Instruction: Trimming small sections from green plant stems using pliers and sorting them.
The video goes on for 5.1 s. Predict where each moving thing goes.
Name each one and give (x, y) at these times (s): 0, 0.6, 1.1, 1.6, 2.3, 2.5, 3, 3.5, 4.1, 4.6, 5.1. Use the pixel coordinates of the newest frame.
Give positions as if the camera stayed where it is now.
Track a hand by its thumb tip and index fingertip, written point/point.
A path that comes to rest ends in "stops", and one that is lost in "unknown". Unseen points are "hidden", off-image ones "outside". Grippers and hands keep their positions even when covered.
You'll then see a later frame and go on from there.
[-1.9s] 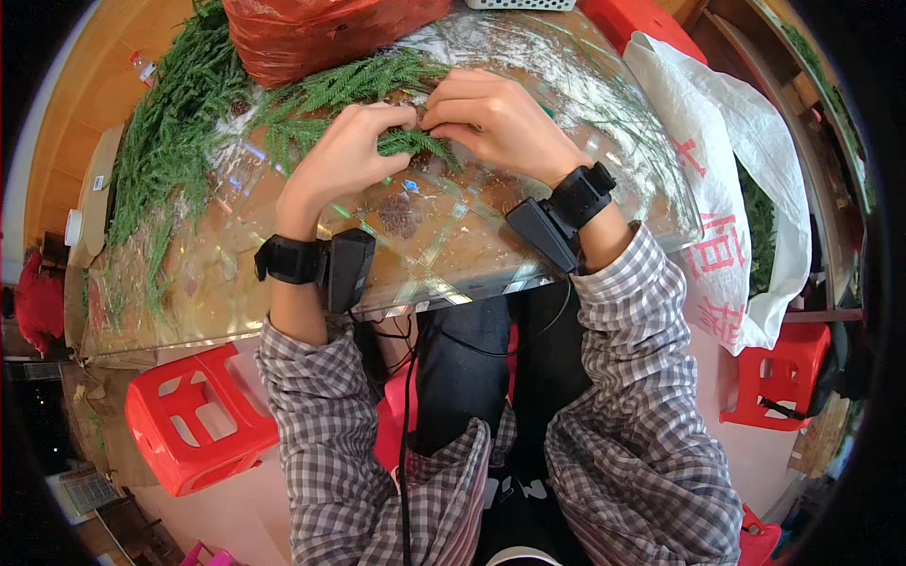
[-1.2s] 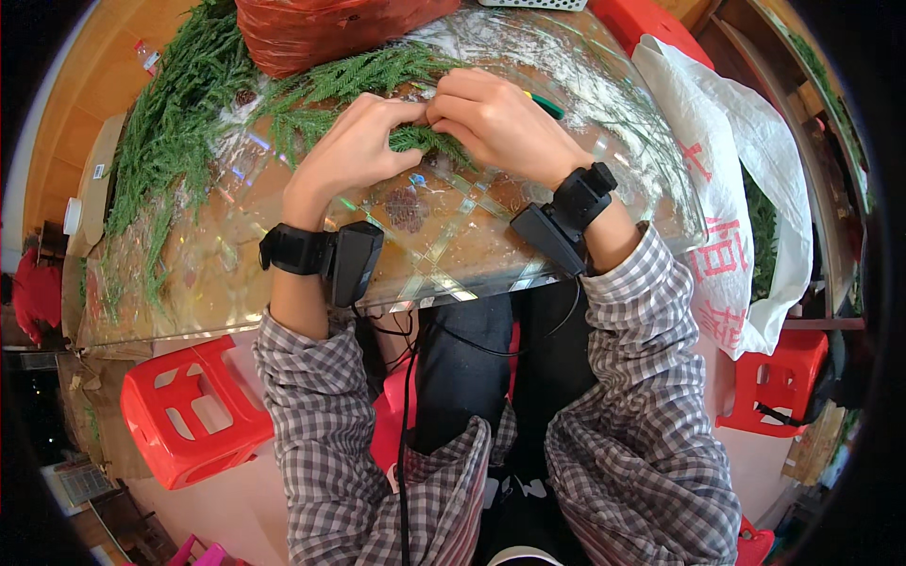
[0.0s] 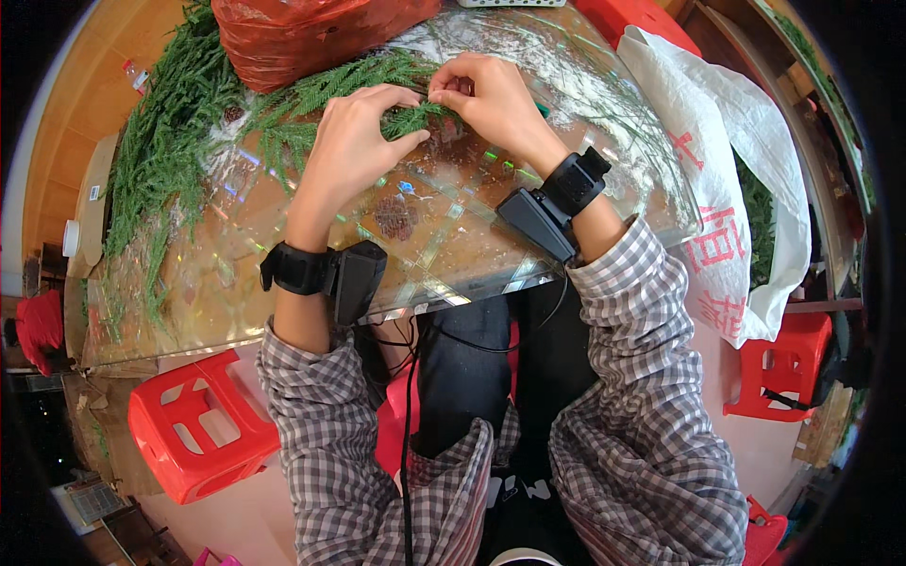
yellow and green pliers: (541, 109) (541, 109) (541, 109) (541, 109) (541, 109) (541, 109) (541, 109) (541, 109) (541, 109) (485, 113) (477, 73)
green sprig with pine cone: (418, 117) (419, 118) (423, 103) (425, 97) (414, 84) (415, 85) (422, 89) (433, 97) (433, 103) (414, 92) (380, 75)
left hand: (419, 133)/(413, 102) (430, 132)/(414, 105) (419, 108)/(410, 91) (413, 95)/(412, 91) (410, 102)/(391, 96) (403, 108)/(390, 101) (423, 109)/(410, 98) (429, 118)/(421, 110) (433, 124)/(418, 121) (408, 110)/(393, 105) (368, 99)/(352, 95)
right hand: (436, 95)/(440, 89) (435, 97)/(438, 92) (434, 86)/(436, 83) (431, 82)/(431, 72) (425, 85)/(426, 66) (423, 90)/(425, 66) (441, 71)/(437, 60) (446, 74)/(445, 74) (449, 85)/(449, 84) (461, 103)/(471, 85) (470, 96)/(490, 63)

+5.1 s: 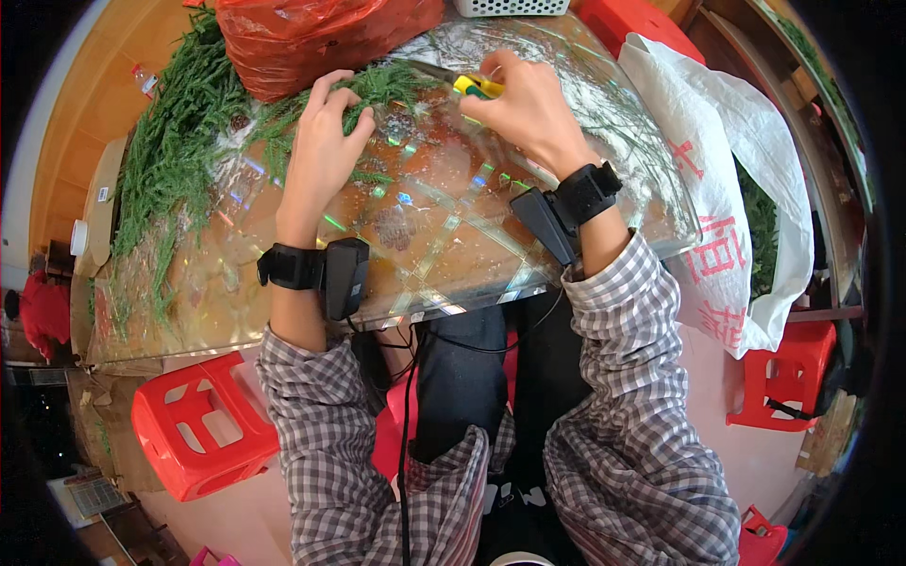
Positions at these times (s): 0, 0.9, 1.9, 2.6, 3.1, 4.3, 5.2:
yellow and green pliers: (471, 86) (446, 93) (451, 120) (456, 85) (391, 144) (376, 183) (455, 80)
green sprig with pine cone: (379, 88) (357, 85) (367, 129) (342, 57) (355, 27) (413, 84) (362, 82)
left hand: (368, 111)/(353, 107) (345, 93)/(334, 77) (368, 141)/(366, 125) (340, 58)/(332, 48) (355, 32)/(333, 32) (414, 97)/(400, 85) (345, 85)/(341, 76)
right hand: (467, 108)/(488, 74) (456, 115)/(462, 79) (465, 134)/(463, 99) (407, 128)/(435, 83) (369, 201)/(395, 133) (388, 221)/(393, 167) (442, 110)/(462, 86)

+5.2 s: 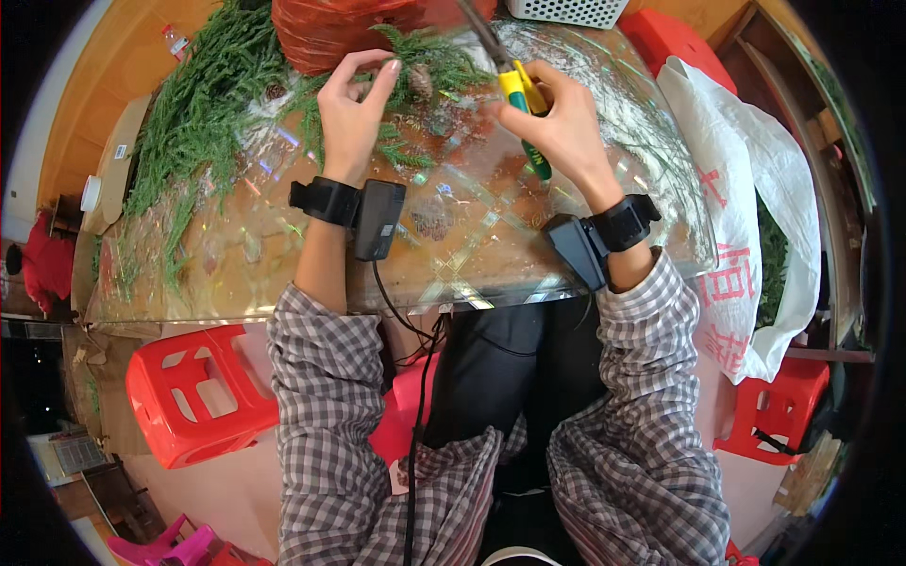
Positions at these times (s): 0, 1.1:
right hand: (495, 109)/(515, 87) (521, 120)/(524, 87)

